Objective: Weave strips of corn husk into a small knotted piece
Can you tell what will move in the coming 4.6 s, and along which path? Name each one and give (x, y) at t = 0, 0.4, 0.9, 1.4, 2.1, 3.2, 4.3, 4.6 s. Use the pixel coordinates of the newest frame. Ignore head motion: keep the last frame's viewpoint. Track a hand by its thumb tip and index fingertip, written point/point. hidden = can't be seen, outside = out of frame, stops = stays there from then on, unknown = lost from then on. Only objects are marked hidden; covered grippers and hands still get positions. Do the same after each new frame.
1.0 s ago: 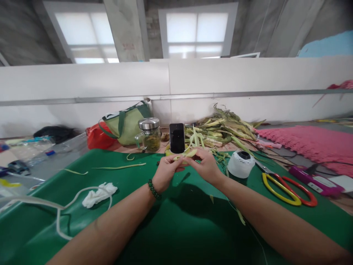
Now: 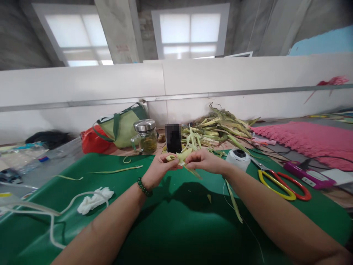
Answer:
knotted corn husk strips: (180, 159) (181, 158) (181, 156) (175, 157) (174, 159) (181, 157) (175, 159) (173, 158)
left hand: (184, 161)/(181, 160) (183, 163)/(182, 159) (184, 159)/(182, 158) (184, 160)/(181, 159) (177, 156)/(183, 159) (186, 163)/(186, 161) (183, 160)/(181, 162) (180, 158)/(180, 160)
right hand: (186, 168)/(187, 170) (187, 165)/(190, 167) (185, 155)/(189, 154) (182, 163)/(180, 166) (181, 164)/(176, 164) (182, 158)/(186, 159) (181, 167)/(176, 169) (180, 166)/(176, 167)

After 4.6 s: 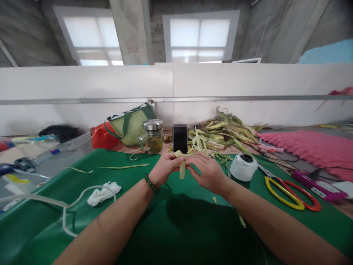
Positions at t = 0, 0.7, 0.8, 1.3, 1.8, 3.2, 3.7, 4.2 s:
knotted corn husk strips: (181, 158) (182, 158) (182, 158) (185, 158) (183, 155) (190, 158) (189, 160) (189, 161)
left hand: (190, 158)/(188, 160) (189, 159)/(187, 159) (188, 159)/(186, 158) (189, 160)/(180, 156) (189, 156)/(179, 157) (196, 165)/(190, 159) (196, 167)/(190, 161) (193, 168)/(190, 161)
right hand: (189, 166)/(184, 166) (189, 168)/(187, 169) (190, 168)/(188, 169) (191, 157)/(191, 159) (192, 165)/(184, 170) (194, 158)/(192, 154) stops

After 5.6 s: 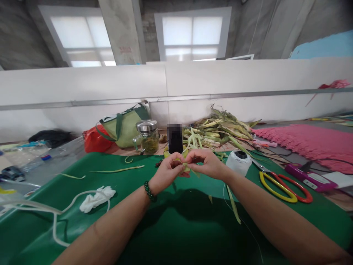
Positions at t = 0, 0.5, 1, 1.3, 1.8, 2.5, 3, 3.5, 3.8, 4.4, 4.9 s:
knotted corn husk strips: (185, 165) (186, 164) (188, 167) (188, 168) (189, 168) (187, 169) (183, 160) (179, 162) (181, 166) (179, 162) (179, 161)
left hand: (190, 166)/(183, 164) (188, 166)/(185, 166) (191, 173)/(191, 169) (193, 177)/(192, 179) (194, 175)/(193, 178) (192, 172)/(190, 174) (189, 167)/(188, 167) (186, 166)/(184, 168) (190, 170)/(186, 176) (184, 158)/(181, 159) (182, 157)/(181, 157)
right hand: (187, 166)/(186, 164) (187, 164)/(190, 166) (189, 164)/(192, 168) (189, 160)/(191, 165) (188, 162)/(190, 167) (185, 163)/(189, 167) (188, 166)/(194, 171) (189, 164)/(197, 168) (187, 167)/(197, 173) (180, 173)/(187, 176) (180, 172)/(188, 174)

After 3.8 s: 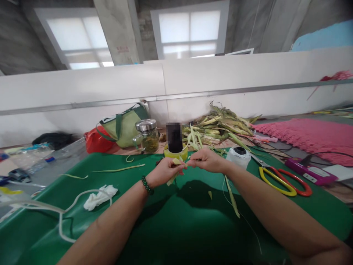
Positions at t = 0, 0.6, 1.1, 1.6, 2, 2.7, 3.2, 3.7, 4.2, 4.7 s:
knotted corn husk strips: (180, 163) (178, 159) (178, 159) (177, 158) (179, 160) (179, 159) (177, 163) (177, 165) (176, 156) (176, 158)
left hand: (188, 167)/(185, 173) (183, 156)/(180, 157) (181, 154)/(180, 155) (184, 161)/(182, 162) (182, 163)/(181, 166) (185, 161)/(182, 166) (183, 168)/(181, 169) (185, 170)/(182, 175) (181, 159)/(178, 157) (181, 160)/(177, 161)
right hand: (186, 164)/(196, 170) (179, 171)/(187, 173) (179, 170)/(187, 171) (180, 167)/(184, 168) (182, 168)/(191, 172) (182, 171)/(190, 175) (183, 173)/(195, 177) (184, 172)/(196, 177) (177, 166)/(178, 168) (182, 167)/(191, 172)

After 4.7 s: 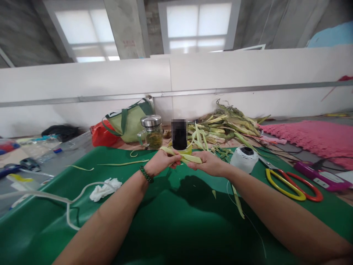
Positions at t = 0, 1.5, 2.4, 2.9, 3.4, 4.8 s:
left hand: (186, 157)/(182, 158) (195, 161)/(191, 168) (185, 150)/(181, 153) (182, 145)/(185, 148) (180, 149)/(177, 155) (188, 160)/(184, 166)
right hand: (187, 165)/(196, 169) (191, 149)/(199, 160) (183, 167)/(191, 178) (180, 163)/(180, 164) (190, 158)/(190, 160) (188, 159)/(193, 163)

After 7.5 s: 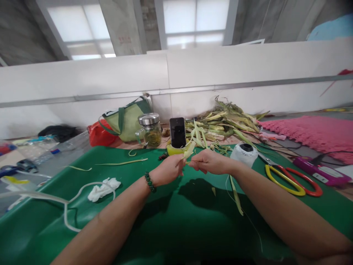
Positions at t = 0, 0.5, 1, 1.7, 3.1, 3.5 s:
knotted corn husk strips: (185, 157) (185, 156) (185, 161) (183, 155) (181, 149) (179, 149)
left hand: (187, 159)/(183, 170) (191, 157)/(185, 172) (192, 167)/(186, 173) (188, 155)/(188, 161) (182, 149)/(180, 155) (181, 149)/(182, 154)
right hand: (188, 164)/(201, 172) (191, 162)/(201, 169) (193, 169)/(206, 175) (195, 144)/(198, 157) (179, 158)/(184, 168) (181, 158)/(188, 169)

